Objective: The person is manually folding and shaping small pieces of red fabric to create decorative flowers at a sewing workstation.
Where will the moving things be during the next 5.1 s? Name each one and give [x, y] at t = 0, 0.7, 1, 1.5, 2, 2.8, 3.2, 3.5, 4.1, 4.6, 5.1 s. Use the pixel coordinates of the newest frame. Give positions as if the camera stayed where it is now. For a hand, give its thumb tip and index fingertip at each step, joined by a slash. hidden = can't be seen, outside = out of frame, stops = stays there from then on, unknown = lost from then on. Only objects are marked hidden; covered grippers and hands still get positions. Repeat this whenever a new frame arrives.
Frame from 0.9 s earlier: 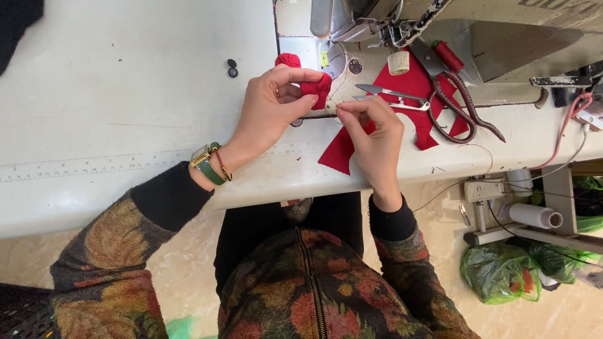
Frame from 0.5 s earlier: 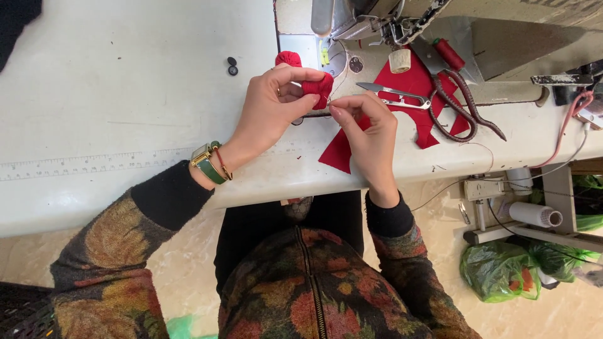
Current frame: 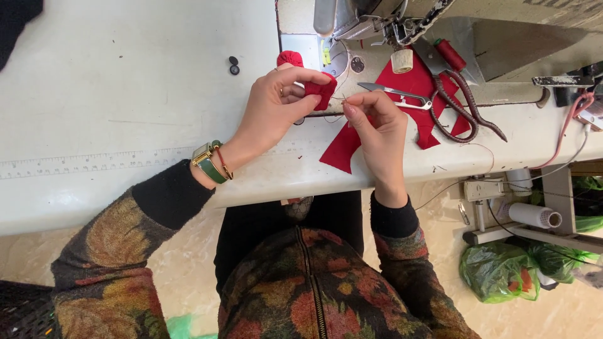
sewing needle with thread: [341, 100] [447, 99] [485, 97] [508, 101] [531, 107] [330, 91] [324, 92] [322, 93] [324, 90] stops
left hand: [320, 99]/[329, 78] [318, 107]/[324, 90] [317, 105]/[326, 92] [317, 105]/[326, 90] [317, 106]/[325, 90] [320, 107]/[324, 83] [319, 106]/[323, 83] [319, 106]/[323, 84] [320, 104]/[323, 81] stops
right hand: [345, 103]/[345, 100] [453, 103]/[443, 106] [479, 99]/[471, 103] [500, 105]/[494, 105] [523, 111]/[516, 112] [340, 95]/[336, 91] [329, 93]/[328, 94] [327, 91]/[326, 93] [328, 91]/[327, 89] [333, 89]/[331, 84] [327, 88]/[328, 88]

